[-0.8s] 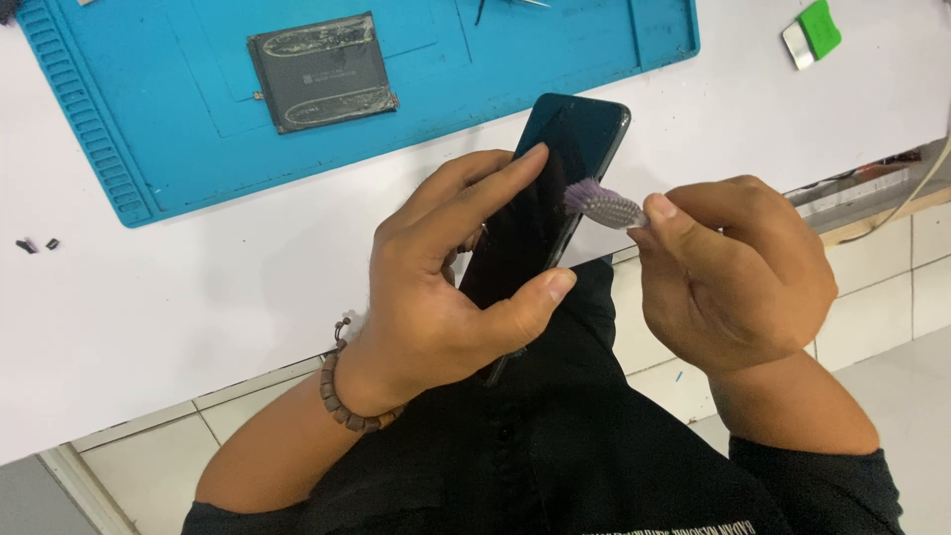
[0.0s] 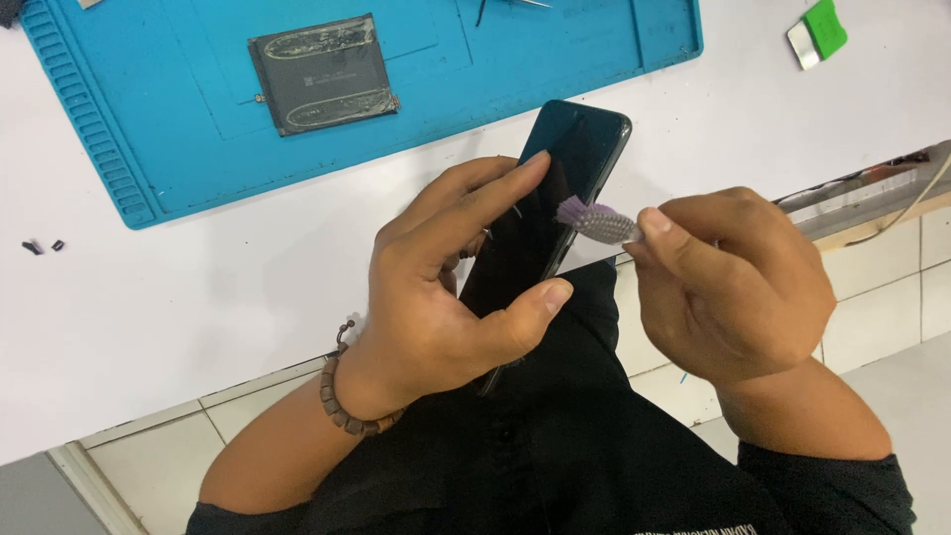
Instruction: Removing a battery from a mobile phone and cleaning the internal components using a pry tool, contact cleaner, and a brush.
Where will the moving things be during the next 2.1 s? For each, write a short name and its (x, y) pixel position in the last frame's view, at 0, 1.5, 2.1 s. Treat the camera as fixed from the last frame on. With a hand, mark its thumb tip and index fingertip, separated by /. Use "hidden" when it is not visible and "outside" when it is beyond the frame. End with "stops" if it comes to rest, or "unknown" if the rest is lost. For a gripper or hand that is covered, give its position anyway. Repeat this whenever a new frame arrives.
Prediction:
toothbrush with purple bristles: (606, 224) (585, 253) (765, 202)
right hand: (646, 221)/(644, 223) (626, 242)/(626, 247) (765, 204)/(784, 206)

